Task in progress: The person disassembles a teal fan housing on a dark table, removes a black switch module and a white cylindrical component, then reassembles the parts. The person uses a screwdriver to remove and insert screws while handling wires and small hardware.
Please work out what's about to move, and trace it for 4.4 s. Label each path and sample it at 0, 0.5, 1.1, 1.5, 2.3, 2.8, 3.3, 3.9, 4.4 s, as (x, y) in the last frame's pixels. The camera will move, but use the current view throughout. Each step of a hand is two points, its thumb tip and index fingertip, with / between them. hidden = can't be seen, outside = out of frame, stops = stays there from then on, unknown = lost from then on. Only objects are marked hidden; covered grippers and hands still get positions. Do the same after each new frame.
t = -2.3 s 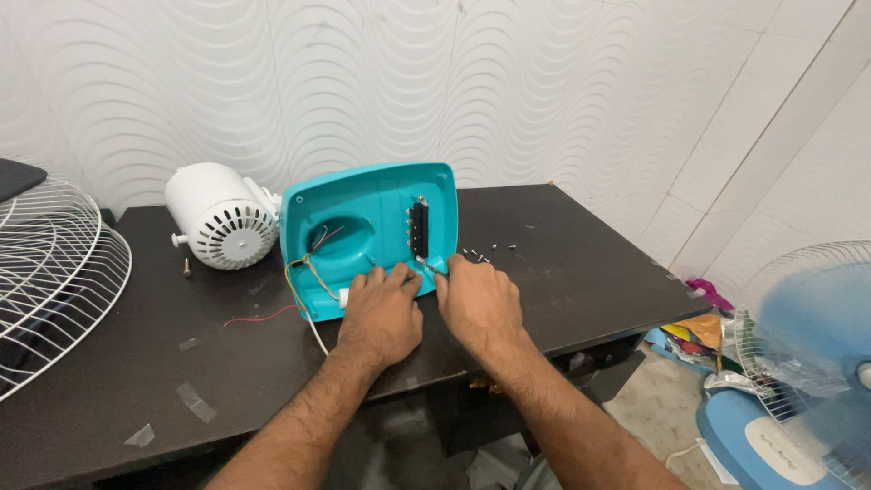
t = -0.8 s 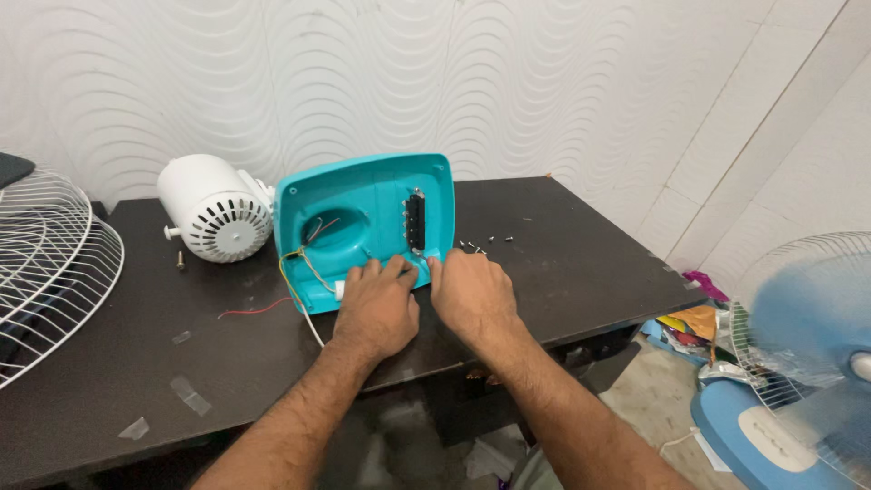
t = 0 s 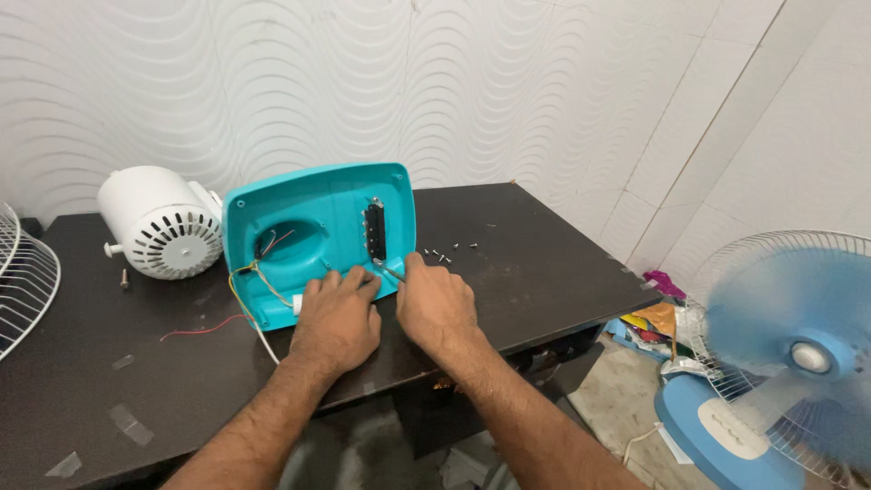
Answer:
green-handled screwdriver: (395, 276) (391, 257) (383, 258) (382, 260) (382, 263) (382, 265) (383, 267) (470, 244) (480, 234)
right hand: (400, 284)/(415, 280) (378, 263)/(392, 273) (375, 267)/(394, 261) (379, 269)/(391, 262) (377, 270)/(389, 271) (378, 271)/(391, 272) (379, 273)/(392, 271) (456, 245)/(465, 253) (471, 237)/(481, 248)

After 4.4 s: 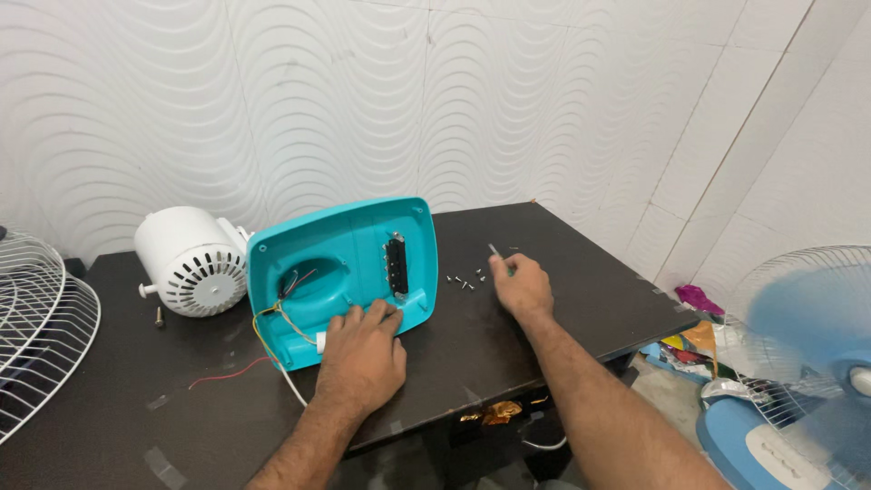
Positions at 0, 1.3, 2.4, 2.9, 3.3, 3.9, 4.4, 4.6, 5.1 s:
green-handled screwdriver: (501, 260) (453, 276) (435, 268) (421, 265) (422, 263) (407, 251) stops
left hand: (396, 346)/(396, 315) (412, 300)/(404, 253) (403, 313)/(408, 268) (405, 320)/(410, 268) stops
right hand: (492, 263)/(503, 274) (457, 281)/(449, 282) (433, 269)/(432, 264) (422, 265)/(423, 269) (424, 263)/(425, 270) (409, 260)/(430, 274) (409, 251)/(432, 281) (408, 251)/(428, 258) (411, 250)/(437, 265)

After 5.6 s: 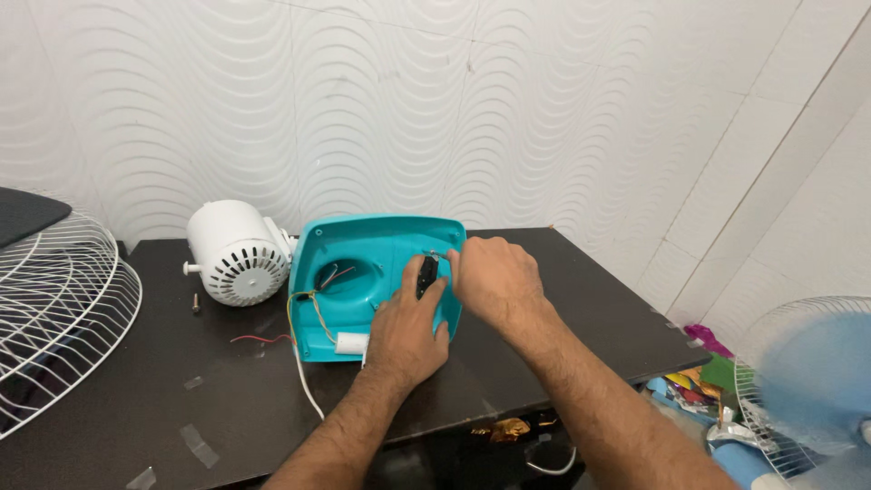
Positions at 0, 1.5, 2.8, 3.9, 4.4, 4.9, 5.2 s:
right hand: (449, 259)/(473, 275) (447, 265)/(463, 262) (455, 263)/(464, 261) (435, 259)/(447, 258) stops

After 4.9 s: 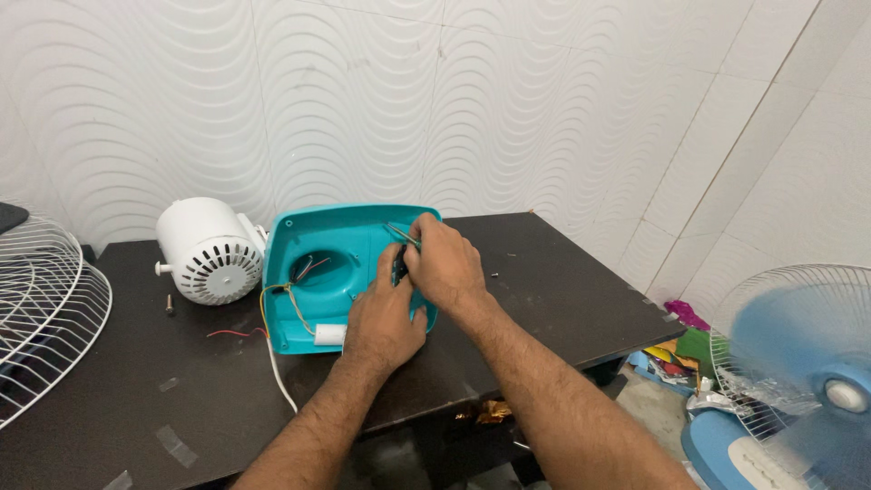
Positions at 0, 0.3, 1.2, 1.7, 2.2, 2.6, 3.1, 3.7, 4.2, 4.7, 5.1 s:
green-handled screwdriver: (408, 238) (411, 234) (503, 243) (495, 278) (522, 258) (443, 276) (425, 287) (432, 283) (525, 273) (524, 288) (524, 281)
black switch module with white buttons: (399, 265) (399, 265) (399, 265) (399, 265) (399, 265) (407, 272) (409, 273) (410, 279) (517, 260) (526, 276) (525, 276)
left hand: (422, 316)/(418, 266) (419, 316)/(417, 266) (419, 316)/(419, 272) (424, 315)/(421, 271) (417, 323)/(423, 269) (394, 314)/(385, 275) (391, 314)/(382, 282) (389, 305)/(387, 279) (400, 313)/(398, 295) (403, 318)/(399, 300) (404, 318)/(402, 305)
right hand: (410, 245)/(420, 239) (406, 240)/(419, 240) (497, 239)/(502, 230) (491, 282)/(497, 280) (517, 255)/(508, 253) (417, 267)/(427, 272) (396, 282)/(413, 293) (418, 286)/(410, 301) (505, 273)/(518, 291) (521, 296)/(543, 283) (516, 285)/(539, 278)

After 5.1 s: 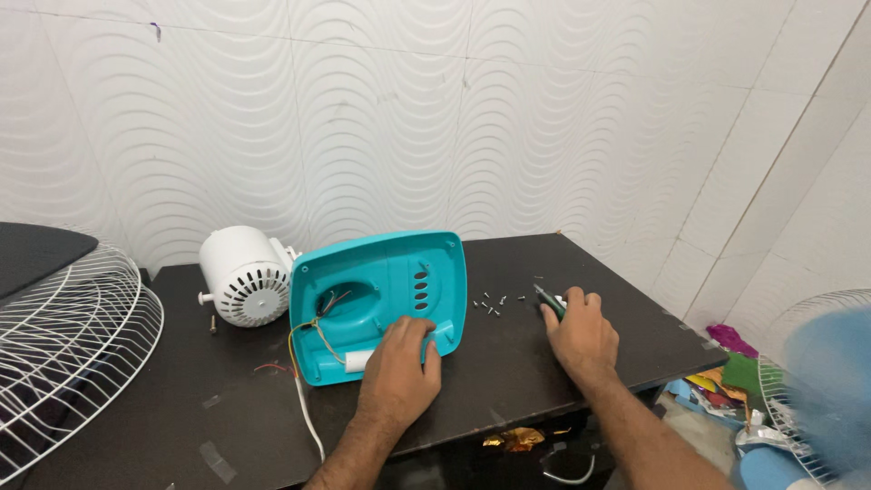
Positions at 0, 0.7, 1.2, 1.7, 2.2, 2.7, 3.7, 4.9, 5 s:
green-handled screwdriver: (553, 305) (537, 302) (537, 302) (537, 302) (534, 304) (533, 305) (539, 303) (409, 310) (408, 309)
teal fan base housing: (378, 305) (379, 305) (409, 265) (433, 231) (458, 238) (461, 248) stops
white fan motor: (246, 276) (246, 276) (246, 275) (256, 274) (275, 272) (270, 274) stops
left hand: (432, 343)/(430, 329) (318, 303)/(298, 306) (366, 255)/(349, 263) (447, 227)/(415, 229) (487, 244)/(450, 240) (500, 260)/(460, 247) (471, 276)/(442, 253) (291, 271)/(221, 268) (294, 273)/(220, 271)
right hand: (544, 309)/(568, 302) (527, 297)/(518, 308) (527, 299)/(516, 312) (526, 299)/(514, 312) (522, 301)/(510, 316) (522, 303)/(508, 318) (529, 299)/(519, 311) (398, 313)/(390, 328) (397, 310)/(391, 325)

